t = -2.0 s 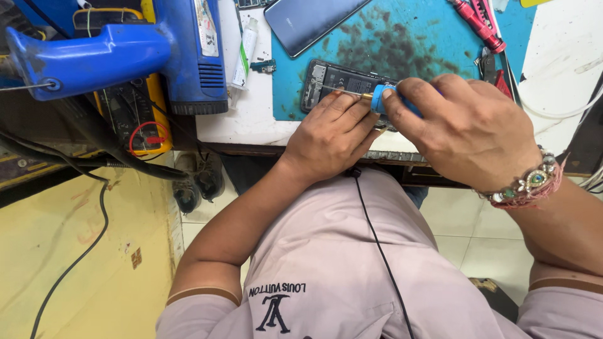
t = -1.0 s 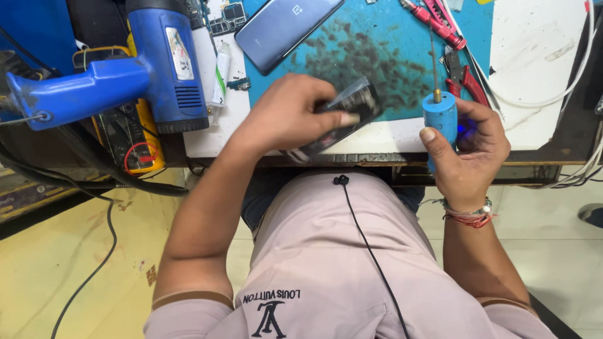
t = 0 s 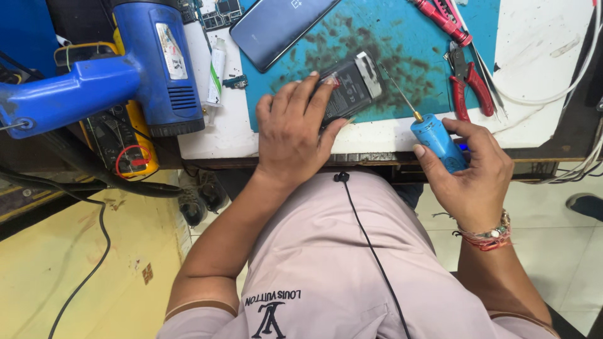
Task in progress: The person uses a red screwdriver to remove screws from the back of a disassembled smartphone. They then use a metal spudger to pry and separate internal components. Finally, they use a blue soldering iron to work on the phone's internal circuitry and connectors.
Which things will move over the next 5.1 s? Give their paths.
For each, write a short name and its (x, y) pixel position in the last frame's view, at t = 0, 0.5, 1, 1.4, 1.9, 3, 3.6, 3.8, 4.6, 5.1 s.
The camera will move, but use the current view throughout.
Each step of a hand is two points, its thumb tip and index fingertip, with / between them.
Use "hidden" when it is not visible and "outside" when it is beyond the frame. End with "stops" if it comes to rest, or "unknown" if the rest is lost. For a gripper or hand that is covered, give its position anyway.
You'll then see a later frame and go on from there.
blue handheld tool with thin metal tip: (434, 139) (430, 145) (436, 138) (430, 140) (429, 142) (426, 133) (423, 127) (424, 126) (418, 122) (416, 118)
left hand: (345, 121)/(328, 77) (360, 117)/(374, 78) (364, 117)/(379, 73) (363, 118)/(379, 74) (364, 119)/(380, 73) (364, 120)/(381, 74) stops
right hand: (419, 145)/(445, 127) (417, 148)/(442, 135) (424, 145)/(449, 131) (417, 145)/(442, 131) (415, 146)/(441, 133) (413, 139)/(435, 124) (411, 135)/(435, 119) (412, 134)/(435, 118) (407, 132)/(429, 113) (406, 128)/(427, 108)

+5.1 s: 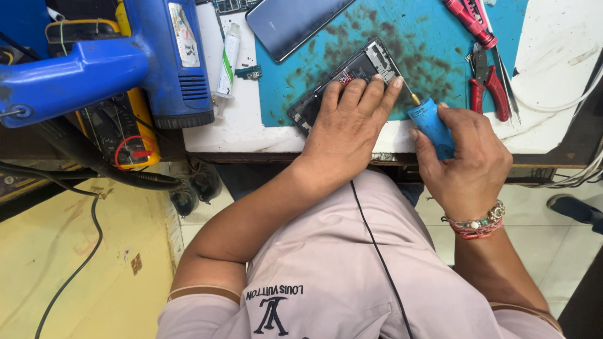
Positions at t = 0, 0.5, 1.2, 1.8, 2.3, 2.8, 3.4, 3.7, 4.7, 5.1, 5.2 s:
disassembled black smartphone: (344, 88) (344, 88) (343, 88) (345, 93) (341, 99) (339, 103) (345, 101) (345, 101) (342, 94) stops
blue handheld tool with thin metal tip: (430, 123) (430, 123) (432, 123) (454, 113) (481, 112) (485, 125) (433, 187) (487, 173) (494, 124) (482, 134) (480, 136)
left hand: (370, 124)/(393, 75) (368, 125)/(393, 76) (372, 128)/(386, 84) (328, 144)/(304, 106) (312, 137)/(296, 114) (344, 141)/(343, 93) (344, 177)/(343, 170) (264, 154)/(268, 144) (382, 135)/(385, 111) stops
right hand: (418, 133)/(442, 114) (417, 134)/(442, 114) (418, 133)/(443, 114) (443, 127)/(462, 96) (474, 128)/(486, 90) (472, 139)/(497, 110) (433, 211)/(433, 173) (474, 193)/(485, 159) (482, 140)/(505, 111) (474, 148)/(493, 116) (473, 149)/(491, 119)

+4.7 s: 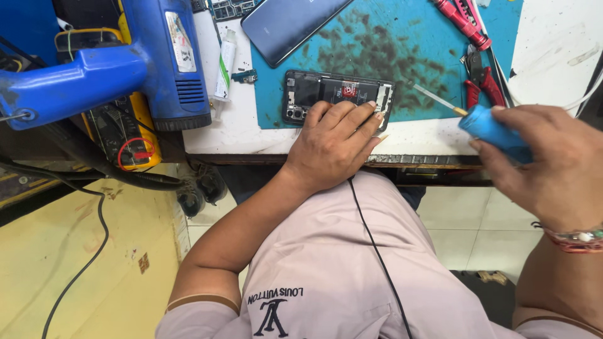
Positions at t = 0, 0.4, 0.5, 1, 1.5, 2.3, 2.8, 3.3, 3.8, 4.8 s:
blue handheld tool with thin metal tip: (488, 127) (476, 138) (474, 139) (471, 135) (467, 121) (448, 114) (445, 113) (440, 112) (438, 112) (433, 112)
right hand: (477, 144)/(499, 114) (470, 151)/(486, 119) (468, 152)/(484, 123) (464, 149)/(479, 117) (465, 137)/(474, 106) (449, 131)/(454, 98) (443, 131)/(449, 96) (435, 129)/(442, 97) (431, 129)/(440, 96) (424, 129)/(436, 98)

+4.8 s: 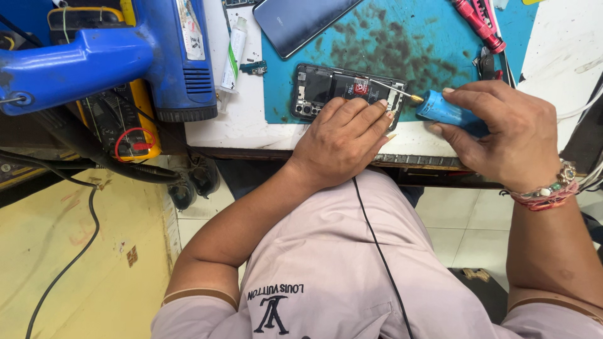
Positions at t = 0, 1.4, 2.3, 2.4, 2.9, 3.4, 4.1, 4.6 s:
disassembled black smartphone: (350, 97) (348, 100) (371, 83) stops
blue handheld tool with thin metal tip: (446, 110) (442, 134) (431, 137) (428, 137) (417, 144) (415, 146) (410, 146) (409, 147)
left hand: (388, 137)/(390, 114) (323, 130)/(312, 70) (362, 133)/(325, 107) stops
right hand: (435, 127)/(450, 96) (428, 145)/(456, 121) (416, 143)/(444, 129) (415, 144)/(442, 131) (403, 150)/(430, 132) (400, 152)/(427, 133) (397, 155)/(422, 135) (396, 155)/(421, 135)

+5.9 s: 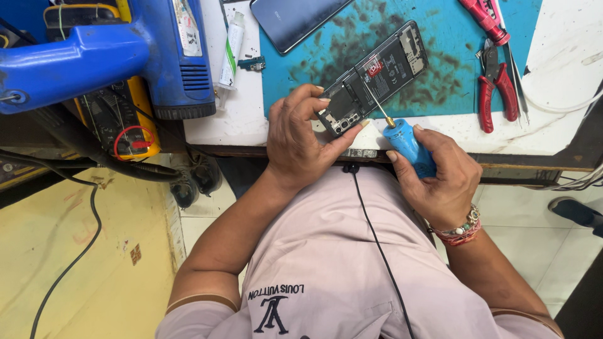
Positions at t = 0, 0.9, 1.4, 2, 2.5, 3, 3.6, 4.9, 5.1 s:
blue handheld tool with thin metal tip: (405, 144) (398, 148) (394, 148) (387, 147) (382, 147) (376, 150) (372, 153) (396, 206) (435, 187)
left hand: (360, 130)/(322, 103) (360, 130)/(321, 100) (359, 130)/(316, 88) (356, 126)/(290, 71) (355, 125)/(282, 80) (355, 126)/(285, 81) (356, 125)/(282, 84) (297, 195)/(299, 191) (223, 166)/(229, 169)
right hand: (392, 152)/(419, 132) (386, 157)/(409, 134) (380, 157)/(404, 136) (376, 158)/(399, 135) (370, 159)/(392, 136) (365, 160)/(387, 139) (361, 164)/(382, 142) (399, 230)/(389, 192) (433, 205)/(430, 170)

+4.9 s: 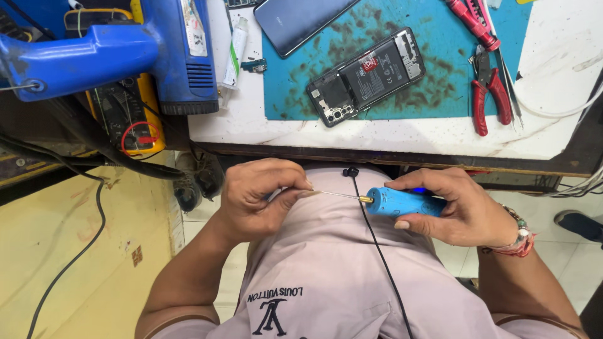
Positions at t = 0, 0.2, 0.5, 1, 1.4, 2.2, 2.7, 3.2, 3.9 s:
disassembled black smartphone: (366, 77) (366, 77) (366, 77) (374, 95) (374, 91) (372, 92) (367, 94) stops
blue handheld tool with thin metal tip: (398, 202) (436, 184) (455, 131) (481, 136) (478, 133) (443, 113) (425, 106) (423, 104) (421, 101)
left hand: (302, 190)/(303, 185) (230, 161)/(236, 164) (315, 157)/(293, 146) (352, 121)/(375, 71) (387, 148)/(387, 112) (374, 149)/(386, 111) stops
right hand: (401, 225)/(391, 188) (434, 202)/(431, 168) (440, 154)/(464, 120) (462, 147)/(494, 119) (464, 148)/(487, 116) (440, 128)/(450, 98) (418, 119)/(429, 89) (416, 119)/(427, 88) (413, 117)/(425, 86)

